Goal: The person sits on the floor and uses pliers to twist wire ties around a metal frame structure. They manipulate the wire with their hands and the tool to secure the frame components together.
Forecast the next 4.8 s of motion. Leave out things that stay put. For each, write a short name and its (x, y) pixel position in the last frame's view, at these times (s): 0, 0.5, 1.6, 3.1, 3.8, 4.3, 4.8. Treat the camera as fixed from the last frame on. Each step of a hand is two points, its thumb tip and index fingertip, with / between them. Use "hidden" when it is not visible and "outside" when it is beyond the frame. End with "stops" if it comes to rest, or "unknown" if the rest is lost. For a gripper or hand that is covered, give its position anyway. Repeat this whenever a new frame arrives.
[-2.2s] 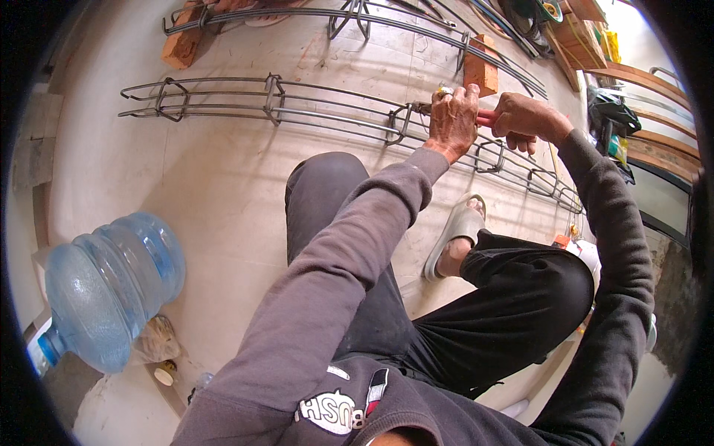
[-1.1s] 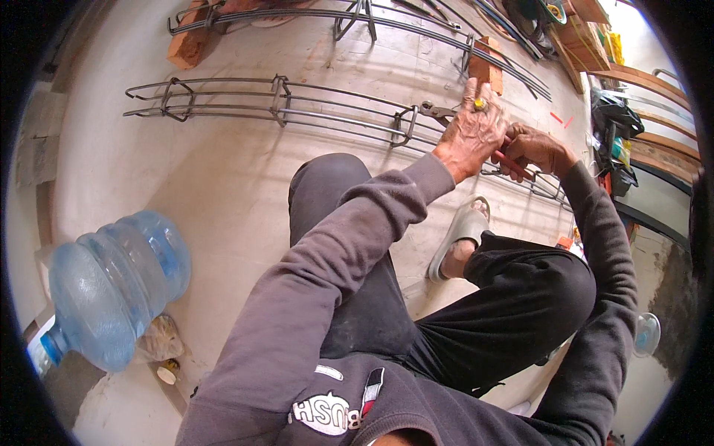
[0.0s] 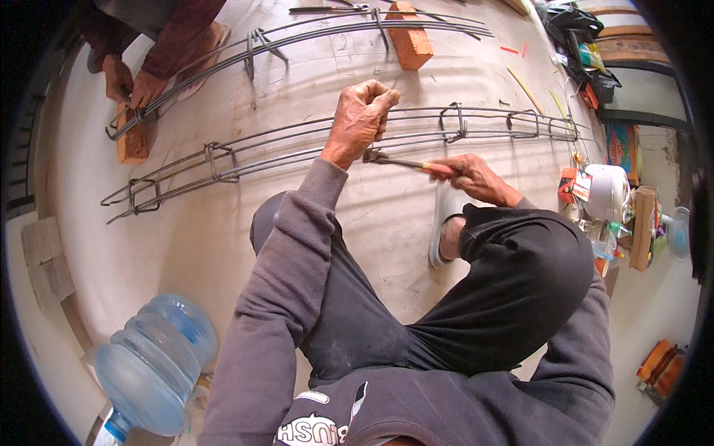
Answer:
red-handled pliers: (411, 165) (413, 154) (419, 177) (483, 134) (450, 128) stops
thin looped tie wire: (392, 91) (348, 71) (308, 52) (402, 162) stops
left hand: (393, 92)/(392, 103) (352, 83)/(358, 89) (301, 65)/(311, 68) (395, 142)/(392, 145) stops
right hand: (457, 185)/(425, 170) (440, 156)/(426, 152) (444, 183)/(432, 176) (509, 153)/(509, 148) (467, 132)/(477, 137) (462, 133)/(478, 138) (487, 147)/(488, 145)

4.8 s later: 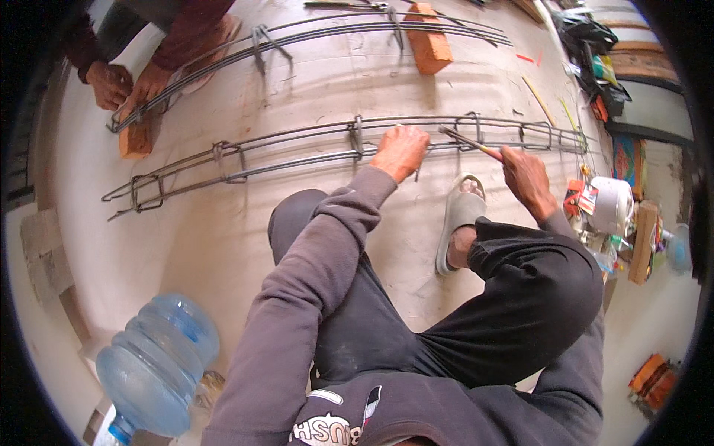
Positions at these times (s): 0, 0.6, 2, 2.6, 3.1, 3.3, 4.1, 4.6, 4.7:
red-handled pliers: (472, 144) (502, 216) stops
long rebar cage with rectangular stirrups: (351, 138) (343, 139) (383, 129) (383, 129) (383, 129) (383, 129) (383, 129) (332, 144) (336, 144)
thin looped tie wire: (418, 169) (427, 170) (448, 126) (459, 141) (470, 188) (473, 193) (481, 192) (483, 183) (486, 185)
left hand: (417, 145)/(414, 146) (428, 144)/(426, 144) (437, 105)/(441, 104) (446, 121)/(452, 119) (469, 133)/(469, 133) (463, 135)/(459, 138) (453, 140)/(442, 135) (419, 139)/(425, 122) (420, 138)/(426, 124)
right hand: (507, 161)/(508, 159) (505, 231)/(504, 227) (483, 143)/(477, 144) (510, 132)/(498, 131) (477, 147)/(467, 151) (464, 144)/(459, 154) (466, 156)/(462, 158) (494, 146)/(486, 149) (497, 146)/(489, 149)

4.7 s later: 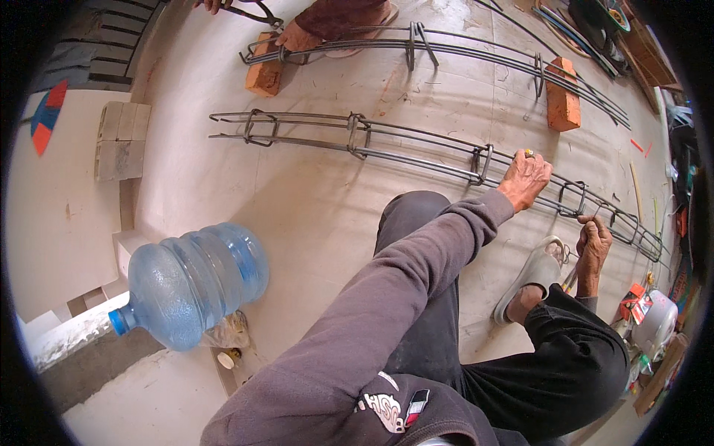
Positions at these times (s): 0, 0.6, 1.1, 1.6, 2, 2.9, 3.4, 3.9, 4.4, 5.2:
long rebar cage with rectangular stirrups: (466, 161) (512, 176) (498, 173) (472, 166) (493, 169) (551, 190) (553, 191) (554, 191) (539, 184) (539, 184)
thin looped tie wire: (568, 251) (577, 262) (594, 260) (605, 237) (607, 248) (590, 210) (591, 212) (594, 217) (572, 262) (560, 227)
left hand: (528, 184)/(538, 173) (468, 167)/(487, 149) (423, 165)/(439, 141) (381, 162)/(394, 132) (402, 154)/(422, 127) (571, 197)/(581, 188) (576, 193)/(581, 191) (577, 193)/(581, 191) (571, 182)/(567, 176) (575, 188)/(569, 195)
right hand: (590, 218)/(582, 219) (601, 246)/(596, 236) (601, 263)/(599, 250) (602, 254)/(597, 246) (604, 262)/(597, 256) (588, 224)/(584, 217) (589, 224)/(584, 218) (592, 231)/(590, 221) (588, 238)/(589, 239) (578, 201)/(581, 199)

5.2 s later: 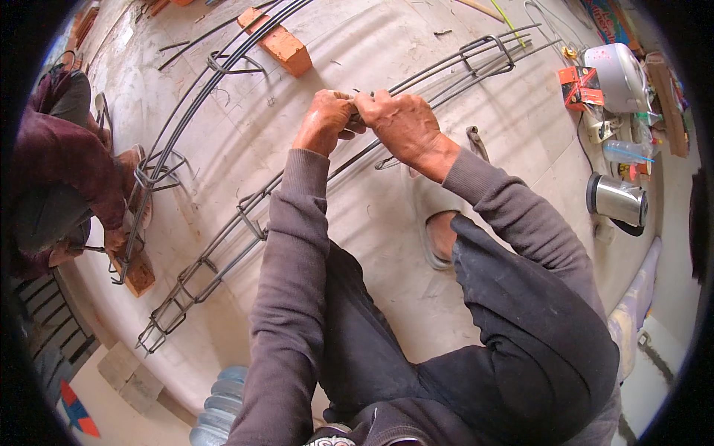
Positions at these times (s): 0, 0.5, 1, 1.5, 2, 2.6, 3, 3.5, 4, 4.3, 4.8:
thin looped tie wire: (387, 154) (394, 155) (394, 151) (402, 137) (414, 138) (410, 144) (407, 120) (398, 106) (411, 129) (420, 152) (414, 142)
left hand: (362, 101)/(364, 114) (365, 97)/(368, 103) (366, 90)/(368, 96) (372, 88)/(372, 88) (366, 89)/(366, 89) (367, 83)/(367, 82) (370, 83)/(368, 82) (369, 87)/(367, 85) (367, 84)/(363, 87) (369, 82)/(364, 83) (371, 82)/(368, 80)
right hand: (374, 110)/(375, 105) (402, 129)/(397, 119) (393, 113)/(395, 109) (396, 106)/(401, 106) (393, 94)/(395, 93) (392, 102)/(397, 102) (387, 83)/(389, 82) (386, 73)/(393, 74) (394, 86)/(401, 86) (399, 110)/(405, 113) (396, 93)/(400, 95)

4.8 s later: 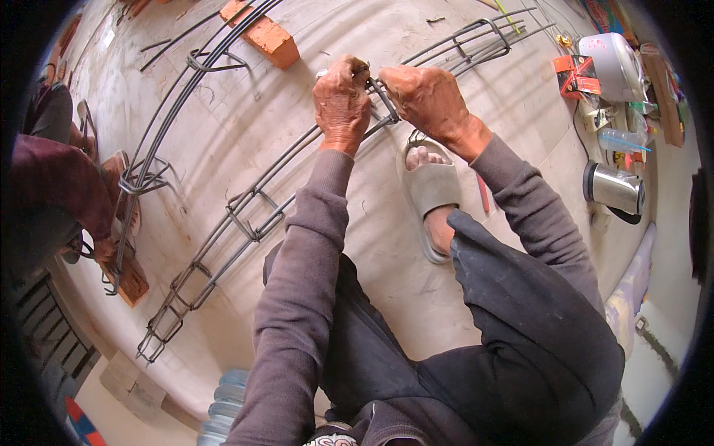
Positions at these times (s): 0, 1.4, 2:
thin looped tie wire: (414, 134) (370, 67) (375, 68)
right hand: (394, 83)/(399, 85) (377, 59)/(377, 54) (363, 49)/(369, 63)

